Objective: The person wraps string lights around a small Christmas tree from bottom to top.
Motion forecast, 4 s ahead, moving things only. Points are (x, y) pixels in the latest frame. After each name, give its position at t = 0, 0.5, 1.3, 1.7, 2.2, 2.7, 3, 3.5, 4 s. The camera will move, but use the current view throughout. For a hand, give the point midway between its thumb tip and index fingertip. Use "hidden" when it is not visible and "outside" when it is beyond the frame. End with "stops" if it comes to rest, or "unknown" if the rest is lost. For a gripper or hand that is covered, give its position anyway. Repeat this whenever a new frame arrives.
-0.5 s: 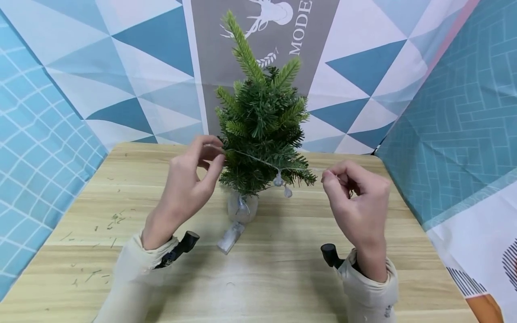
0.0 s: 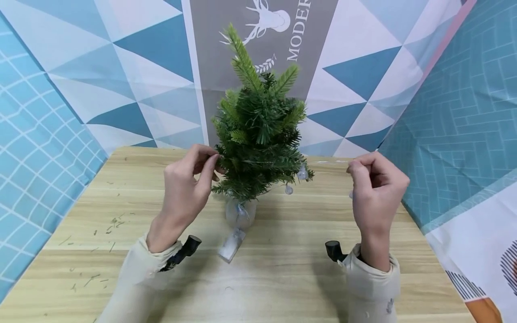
string lights with clear bulbs and battery box: (287, 162) (288, 163) (285, 163) (277, 164) (268, 166) (261, 165) (259, 165) (256, 166) hidden
left hand: (212, 155) (210, 154) (207, 160) (205, 163) (203, 165) (203, 168) (197, 159) (192, 96) unknown
right hand: (353, 166) (347, 148) (338, 125) (309, 122) (299, 115) (302, 105) (303, 94) (307, 78) unknown

